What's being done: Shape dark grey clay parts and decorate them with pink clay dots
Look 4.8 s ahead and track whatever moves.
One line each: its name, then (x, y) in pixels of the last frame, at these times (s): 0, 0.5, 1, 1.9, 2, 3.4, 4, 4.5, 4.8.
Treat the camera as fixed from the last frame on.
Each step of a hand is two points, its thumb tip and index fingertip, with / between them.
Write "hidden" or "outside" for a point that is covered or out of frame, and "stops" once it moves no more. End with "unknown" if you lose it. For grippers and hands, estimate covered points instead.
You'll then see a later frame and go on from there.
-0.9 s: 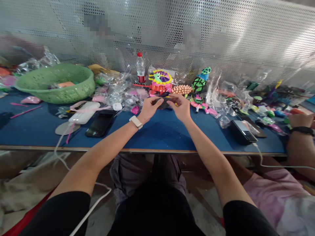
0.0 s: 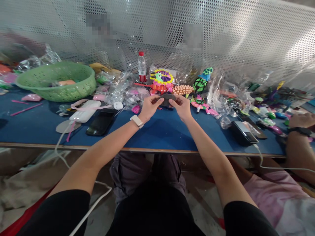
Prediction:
dark grey clay disc: (167, 100) (168, 100) (168, 100) (169, 100) (170, 100) (175, 97) (174, 98) (170, 101) (169, 101)
left hand: (165, 98)/(164, 100) (166, 99)/(162, 103) (165, 98)/(163, 99) (164, 98)/(163, 95) (165, 99)/(164, 95) (172, 114)/(172, 94) (171, 109)/(169, 94) (165, 99)/(163, 101) (166, 101)/(164, 102)
right hand: (167, 100)/(168, 98) (166, 102)/(167, 100) (166, 101)/(168, 100) (166, 100)/(167, 98) (167, 99)/(168, 98) (172, 94)/(173, 97) (168, 99)/(173, 98) (163, 104)/(168, 100) (163, 104)/(167, 100)

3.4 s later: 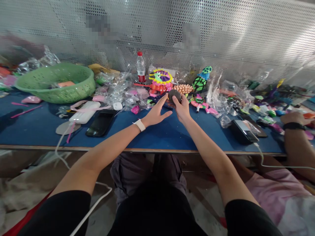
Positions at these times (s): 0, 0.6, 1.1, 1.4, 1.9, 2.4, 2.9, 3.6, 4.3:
dark grey clay disc: (174, 96) (174, 97) (169, 100) (168, 101) (165, 113) (164, 124) stops
left hand: (172, 114)/(171, 94) (170, 109)/(169, 94) (164, 98)/(162, 101) (166, 101)/(164, 102) (151, 106)/(151, 100) (146, 104)/(147, 103) (165, 108)/(161, 109) (169, 110)/(162, 109) (170, 109)/(166, 107)
right hand: (171, 94)/(173, 96) (167, 99)/(172, 98) (162, 104)/(167, 99) (163, 104)/(166, 100) (163, 116)/(161, 113) (162, 126)/(158, 117) (164, 105)/(165, 105) (163, 106)/(165, 106) (162, 103)/(162, 106)

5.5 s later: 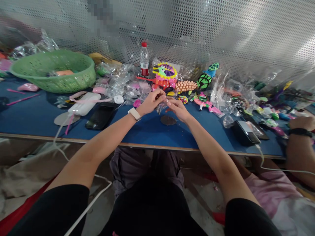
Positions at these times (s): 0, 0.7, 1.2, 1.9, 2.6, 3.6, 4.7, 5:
right hand: (166, 103)/(160, 105) (166, 101)/(164, 105) (165, 103)/(161, 107) (165, 102)/(163, 105) (163, 105)/(162, 109) (167, 100)/(163, 102) (162, 108)/(158, 102) (164, 106)/(161, 103)

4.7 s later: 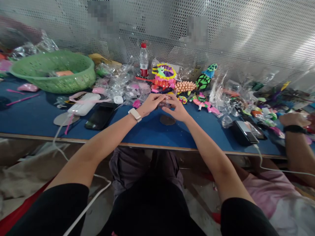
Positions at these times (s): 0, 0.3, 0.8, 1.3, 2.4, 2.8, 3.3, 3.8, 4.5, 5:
small clear plastic clay bag: (165, 104) (164, 103) (163, 105) (164, 105) (167, 109) (170, 108) (169, 110) (167, 105) stops
left hand: (167, 94)/(164, 103) (166, 92)/(166, 101) (167, 95)/(166, 102) (169, 96)/(167, 102) (171, 101)/(165, 109) (172, 102)/(166, 105) (173, 103)/(167, 107) (169, 99)/(164, 103) stops
right hand: (162, 109)/(158, 102) (163, 106)/(160, 103) (163, 107)/(161, 104) (163, 106)/(162, 104) (169, 101)/(166, 107) (172, 98)/(167, 105) (170, 102)/(166, 109) (170, 98)/(166, 104) (169, 98)/(164, 105) (167, 102)/(165, 107)

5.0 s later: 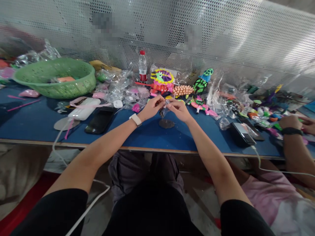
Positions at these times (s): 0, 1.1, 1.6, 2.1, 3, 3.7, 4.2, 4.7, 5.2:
small clear plastic clay bag: (164, 109) (164, 106) (164, 101) (164, 101) (163, 102) (163, 101) (165, 99) (164, 102) (164, 101)
left hand: (168, 102)/(162, 105) (168, 102)/(162, 105) (161, 92)/(159, 98) (160, 91)/(165, 99) (160, 91)/(166, 98) (159, 89)/(163, 98) (166, 104)/(164, 106) (163, 102)/(163, 103) (163, 104)/(165, 103)
right hand: (166, 106)/(164, 111) (168, 105)/(159, 103) (170, 102)/(160, 97) (165, 106)/(157, 98) (163, 109)/(156, 100) (160, 108)/(158, 97) (163, 113)/(160, 99) (161, 115)/(159, 101) (161, 112)/(160, 104)

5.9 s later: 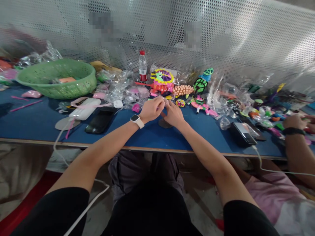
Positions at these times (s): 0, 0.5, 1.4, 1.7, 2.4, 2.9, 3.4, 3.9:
small clear plastic clay bag: (165, 102) (162, 101) (161, 101) (162, 101) (163, 105) (163, 103) (159, 98) (156, 105)
small dark grey clay lump: hidden hidden hidden hidden (166, 111) (164, 110) (168, 105) (171, 104)
left hand: (163, 101)/(163, 105) (159, 93)/(158, 99) (158, 92)/(156, 99) (158, 93)/(155, 100) (161, 95)/(159, 101) (160, 94)/(157, 101) (152, 90)/(151, 96) (151, 99)/(150, 103)
right hand: (161, 112)/(159, 101) (158, 113)/(156, 99) (157, 113)/(156, 104) (157, 113)/(156, 104) (156, 115)/(154, 106) (157, 113)/(158, 103) (164, 100)/(166, 99) (173, 93)/(171, 98)

